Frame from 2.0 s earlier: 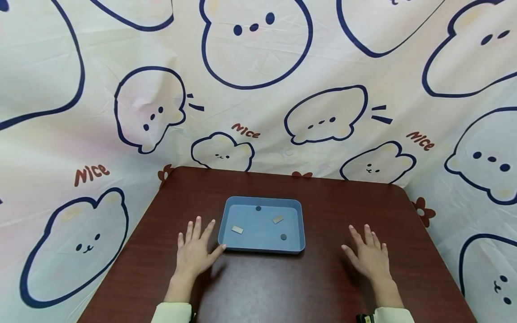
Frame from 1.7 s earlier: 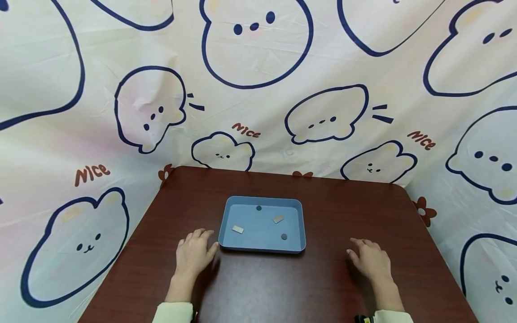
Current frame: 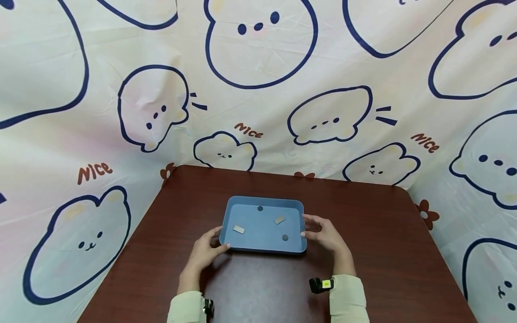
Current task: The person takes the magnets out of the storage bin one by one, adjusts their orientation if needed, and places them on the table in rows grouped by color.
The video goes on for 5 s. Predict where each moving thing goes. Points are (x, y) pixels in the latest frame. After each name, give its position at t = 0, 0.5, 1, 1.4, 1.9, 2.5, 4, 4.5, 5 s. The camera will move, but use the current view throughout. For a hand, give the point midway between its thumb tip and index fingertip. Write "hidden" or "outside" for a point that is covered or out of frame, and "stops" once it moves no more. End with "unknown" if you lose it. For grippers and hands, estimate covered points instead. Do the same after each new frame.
rectangular silver magnet: (279, 220) (279, 220) (279, 220) (279, 220) (279, 221) (276, 223) (275, 218) (285, 221) (298, 221)
right hand: (297, 225) (288, 217) (279, 214) (275, 217) (276, 219) (274, 222) (273, 220) (282, 223) (295, 223)

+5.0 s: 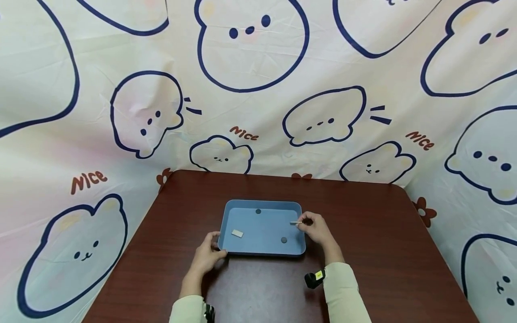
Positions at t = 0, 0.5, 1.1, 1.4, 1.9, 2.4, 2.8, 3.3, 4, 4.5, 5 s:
rectangular silver magnet: (296, 223) (309, 224) (321, 225) stops
right hand: (293, 225) (306, 226) (318, 227) (317, 226) (316, 226) (317, 226) (316, 224) (311, 221) (303, 223) (293, 221) (283, 220)

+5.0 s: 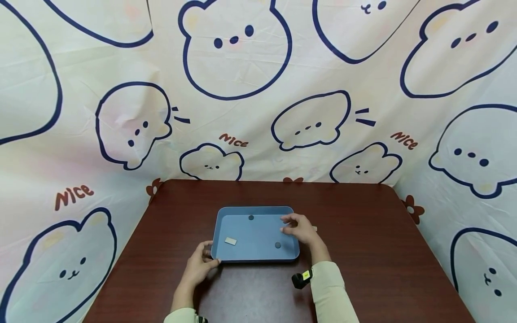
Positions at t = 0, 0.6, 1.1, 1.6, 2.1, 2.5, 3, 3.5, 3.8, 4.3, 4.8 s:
right hand: (275, 225) (260, 228) (247, 233) (235, 239) (229, 243) (227, 244) (229, 242) (232, 246) (230, 246) (231, 248) (229, 244)

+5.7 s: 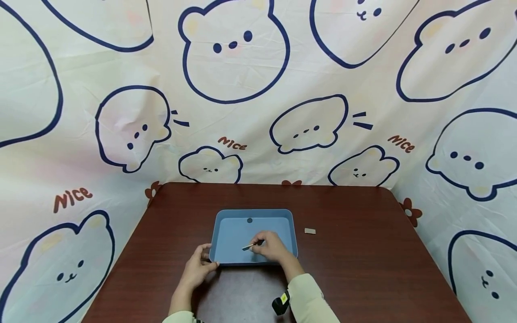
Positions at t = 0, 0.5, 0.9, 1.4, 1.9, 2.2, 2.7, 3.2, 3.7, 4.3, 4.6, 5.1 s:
rectangular silver magnet: (248, 247) (264, 246) (276, 241) (294, 237) (311, 235) (319, 235) (328, 237) (335, 234) stops
right hand: (246, 248) (261, 246) (273, 244) (291, 239) (309, 237) (317, 236) (326, 238) (333, 235) stops

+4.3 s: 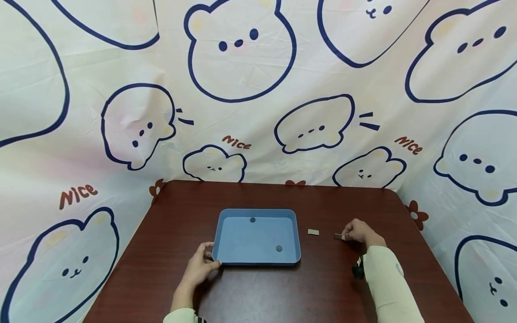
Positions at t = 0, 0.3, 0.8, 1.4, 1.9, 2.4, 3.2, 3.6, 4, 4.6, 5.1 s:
round dark gray magnet: (279, 249) (279, 249) (279, 249) (279, 249) (279, 249) (279, 249) (279, 249) (279, 249) (279, 249) (263, 244) (263, 244)
right hand: (339, 237) (341, 236) (339, 235) (338, 230) (325, 230) (302, 224) (276, 228) (269, 238) (263, 239) (257, 238) (257, 244)

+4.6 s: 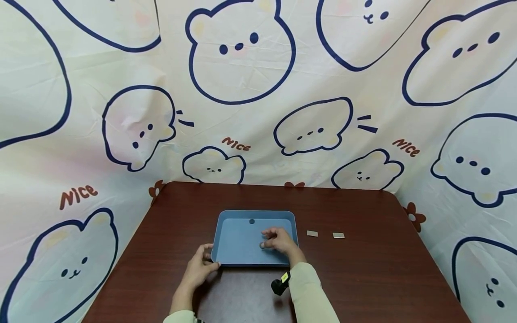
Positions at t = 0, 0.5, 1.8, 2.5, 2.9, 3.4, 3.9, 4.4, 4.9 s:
round dark gray magnet: (263, 245) (262, 246) (264, 244) (284, 246) (293, 245) (306, 246) (312, 254) (314, 260) (314, 260)
right hand: (257, 239) (256, 245) (258, 246) (277, 247) (287, 247) (300, 247) (306, 254) (308, 260) (308, 260)

